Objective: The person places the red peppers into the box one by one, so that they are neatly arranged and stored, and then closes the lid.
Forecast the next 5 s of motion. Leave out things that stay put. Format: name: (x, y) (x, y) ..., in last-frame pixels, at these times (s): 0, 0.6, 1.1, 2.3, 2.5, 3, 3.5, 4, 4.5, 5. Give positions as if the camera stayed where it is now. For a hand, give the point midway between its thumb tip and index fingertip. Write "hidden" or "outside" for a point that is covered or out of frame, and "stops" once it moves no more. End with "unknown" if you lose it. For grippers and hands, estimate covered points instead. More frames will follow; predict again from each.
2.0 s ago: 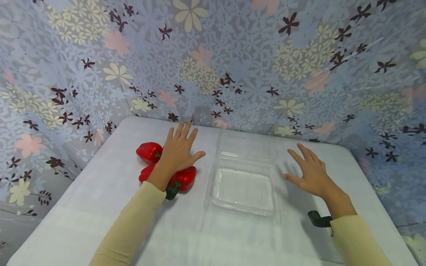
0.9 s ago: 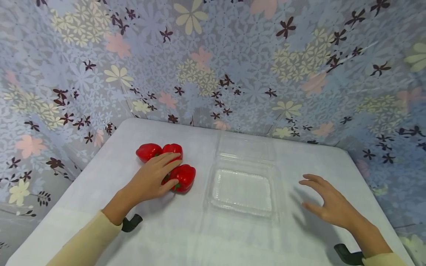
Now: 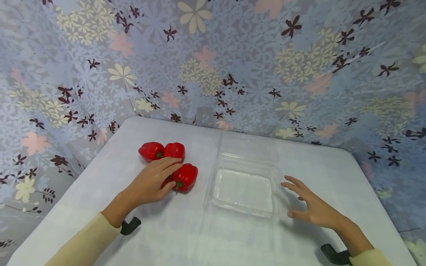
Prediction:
red bell pepper: (185, 177) (185, 177) (188, 178) (190, 180) (190, 180) (190, 181) (191, 181) (191, 181) (193, 174) (193, 169)
left hand: (184, 176) (185, 184) (189, 182) (201, 184) (201, 185) (199, 185) (200, 185) (201, 183) (202, 177) (203, 171)

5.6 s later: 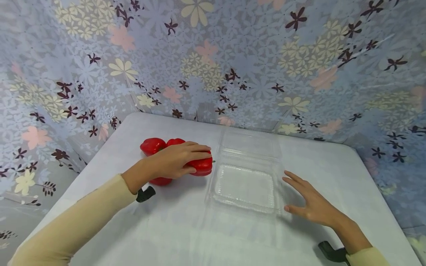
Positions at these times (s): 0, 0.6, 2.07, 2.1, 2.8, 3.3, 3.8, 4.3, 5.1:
red bell pepper: (198, 163) (213, 165) (243, 173) (244, 173) (250, 177) (253, 178) (255, 177) (261, 178) (264, 178)
left hand: (208, 163) (222, 166) (253, 173) (253, 173) (260, 178) (261, 178) (262, 178) (267, 180) (269, 178)

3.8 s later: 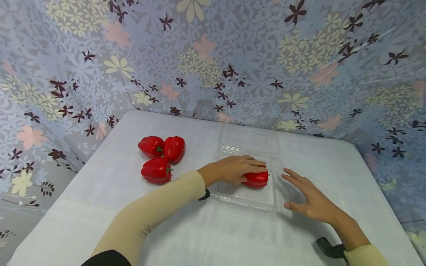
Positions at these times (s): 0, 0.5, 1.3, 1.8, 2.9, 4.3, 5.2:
red bell pepper: (254, 175) (260, 176) stops
left hand: (262, 176) (266, 178) (269, 176) (269, 174) (241, 163) (165, 173) (165, 177)

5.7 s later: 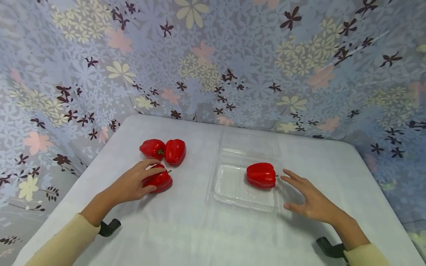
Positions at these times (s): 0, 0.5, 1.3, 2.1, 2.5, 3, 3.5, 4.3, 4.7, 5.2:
red bell pepper: (158, 179) (158, 179) (157, 179) (166, 180) (171, 176) (177, 171) (182, 170) (199, 161) (205, 158) (216, 161)
left hand: (166, 181) (168, 181) (165, 181) (172, 179) (178, 176) (184, 172) (190, 172) (208, 165) (216, 162) (226, 165)

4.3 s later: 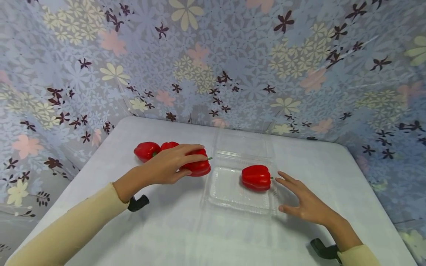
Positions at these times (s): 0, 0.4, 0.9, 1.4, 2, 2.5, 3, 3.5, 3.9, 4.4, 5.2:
red bell pepper: (194, 163) (201, 159) (212, 163) (220, 166) (227, 170) stops
left hand: (204, 167) (211, 163) (222, 167) (229, 170) (237, 174) (237, 176) (237, 175) (237, 174) (237, 174) (229, 166) (173, 163)

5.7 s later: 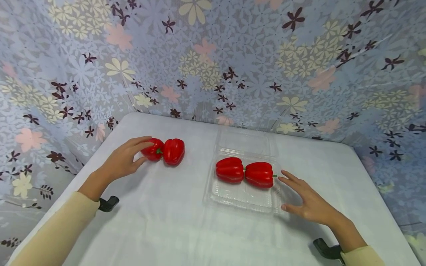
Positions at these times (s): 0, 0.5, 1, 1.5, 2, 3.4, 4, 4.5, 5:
red bell pepper: (152, 149) (152, 149) (152, 149) (153, 148) (151, 150) (149, 149) (147, 143) (158, 143) (179, 149)
left hand: (157, 151) (153, 147) (157, 147) (160, 148) (159, 149) (158, 150) (156, 144) (166, 142) (187, 149)

